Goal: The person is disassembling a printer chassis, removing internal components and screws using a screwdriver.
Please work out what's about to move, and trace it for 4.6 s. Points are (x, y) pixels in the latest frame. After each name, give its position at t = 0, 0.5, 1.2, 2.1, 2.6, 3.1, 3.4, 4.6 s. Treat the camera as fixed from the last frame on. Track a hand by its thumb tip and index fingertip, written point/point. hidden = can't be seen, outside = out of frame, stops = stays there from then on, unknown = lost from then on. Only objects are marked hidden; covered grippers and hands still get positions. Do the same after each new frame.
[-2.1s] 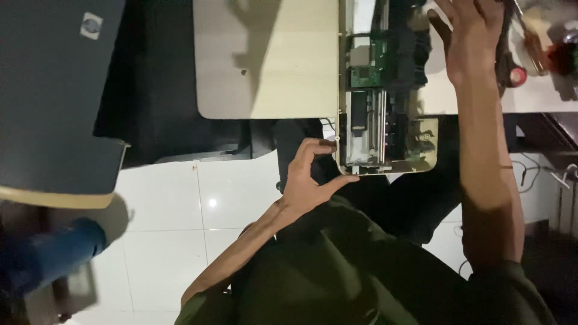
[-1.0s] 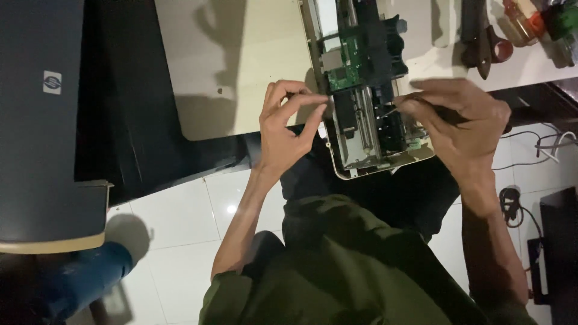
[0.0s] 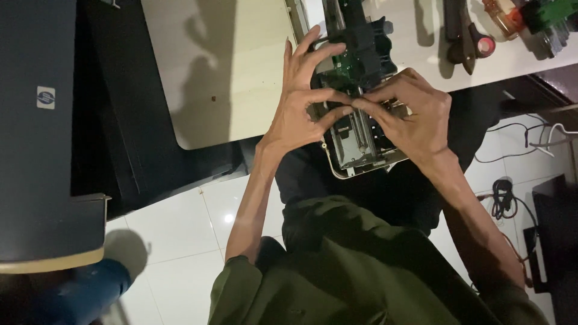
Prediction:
left hand: (358, 104)/(357, 106) (359, 106)/(356, 112) (358, 111)/(361, 92) (352, 118)/(358, 111) (347, 115)/(348, 115) (350, 114)/(348, 122) (351, 114)/(344, 123) (356, 114)/(353, 115)
right hand: (356, 101)/(368, 97) (355, 103)/(365, 101) (362, 103)/(378, 114) (387, 112)/(351, 109) (396, 118)/(346, 102) (345, 108)/(358, 115) (353, 113)/(354, 110) (346, 117)/(351, 113)

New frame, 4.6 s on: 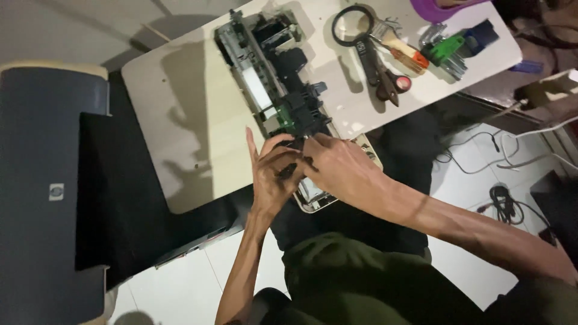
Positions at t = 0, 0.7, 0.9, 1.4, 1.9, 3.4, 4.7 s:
small metal hex key: hidden (302, 146) (301, 147) (297, 151) (299, 158) hidden hidden
right hand: (301, 161)/(307, 157) (307, 155)/(319, 140) (307, 158)/(317, 155) (316, 155)/(307, 158) (305, 163)/(303, 156) (310, 169)/(301, 165) (306, 159)/(298, 156)

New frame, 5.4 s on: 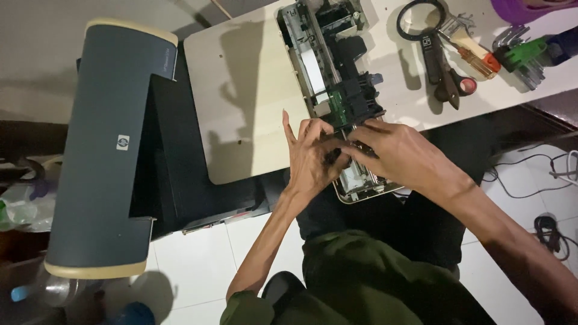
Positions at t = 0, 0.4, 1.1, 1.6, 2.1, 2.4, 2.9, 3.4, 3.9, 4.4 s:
small metal hex key: (345, 143) (347, 140) (345, 146) (348, 141) (346, 142) (355, 138) (372, 133) (389, 127) (419, 117) (435, 125)
left hand: (347, 147)/(343, 149) (349, 148)/(343, 149) (351, 148)/(343, 148) (350, 149)/(344, 149) (351, 147)/(344, 149) (352, 149)/(346, 148) (355, 150)/(341, 149) (352, 148)/(343, 144) (354, 143)/(348, 143) (426, 62)/(420, 52)
right hand: (353, 152)/(351, 142) (358, 141)/(356, 133) (345, 161)/(351, 141) (365, 144)/(358, 148) (356, 146)/(349, 140) (356, 143)/(342, 132) (364, 142)/(348, 146) (398, 125)/(399, 121) (433, 115)/(436, 115) (452, 119)/(453, 122)

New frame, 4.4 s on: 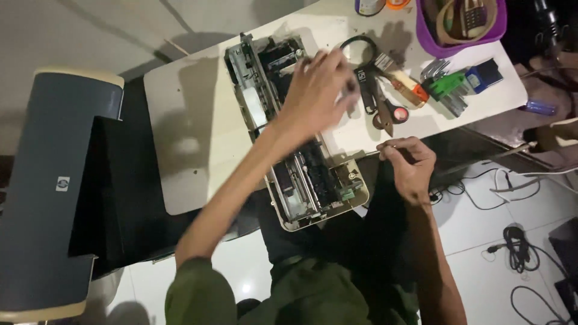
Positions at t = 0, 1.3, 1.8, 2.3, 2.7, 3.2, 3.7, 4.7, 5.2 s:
small metal hex key: (372, 152) (320, 183) (296, 204) (298, 202) (296, 202) (288, 209) (283, 214) (287, 212) (295, 209)
left hand: (354, 97)/(348, 87) (272, 198)/(274, 190) (278, 211)/(284, 206) (278, 215)/(281, 207) (276, 212)/(279, 208) (282, 214)/(284, 207) (286, 217)/(285, 219) (283, 215)/(274, 225) (291, 219)/(289, 219)
right hand: (386, 146)/(387, 149) (329, 173)/(336, 168) (300, 202)/(305, 198) (305, 203)/(307, 199) (305, 202)/(307, 200) (296, 209)/(298, 206) (288, 213)/(290, 217) (288, 221)/(287, 219) (297, 223)/(299, 212)

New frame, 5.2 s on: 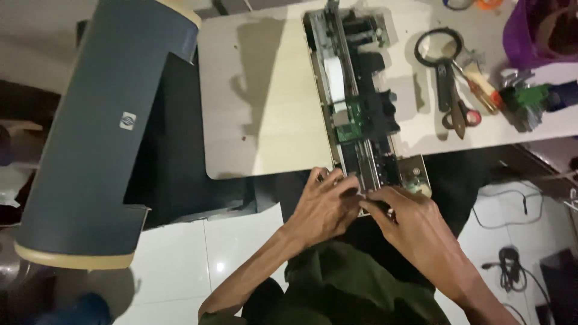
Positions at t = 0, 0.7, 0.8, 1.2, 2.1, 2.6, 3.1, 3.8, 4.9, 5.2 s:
right hand: (366, 210)/(366, 200) (370, 208)/(365, 202) (366, 209)/(362, 199) (367, 210)/(366, 210) (353, 201)/(366, 195) (367, 216)/(365, 208) (362, 212)/(363, 208) (378, 211)/(361, 203) (353, 220)/(365, 204) (365, 216)/(369, 212)

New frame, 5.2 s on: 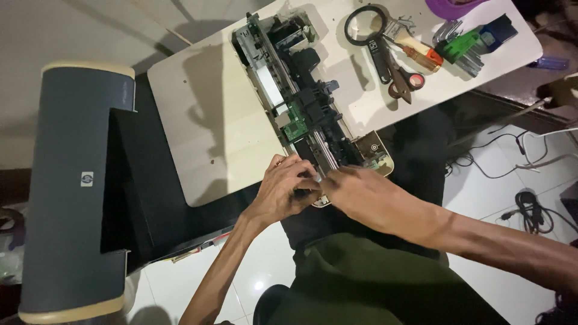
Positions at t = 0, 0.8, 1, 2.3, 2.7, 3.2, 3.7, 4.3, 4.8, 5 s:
right hand: (330, 201)/(334, 196) (324, 190)/(342, 185) (324, 186)/(342, 187) (314, 195)/(348, 203) (348, 193)/(313, 178) (339, 191)/(317, 167) (329, 191)/(324, 171) (321, 192)/(325, 187) (326, 190)/(327, 188) (327, 190)/(327, 190)

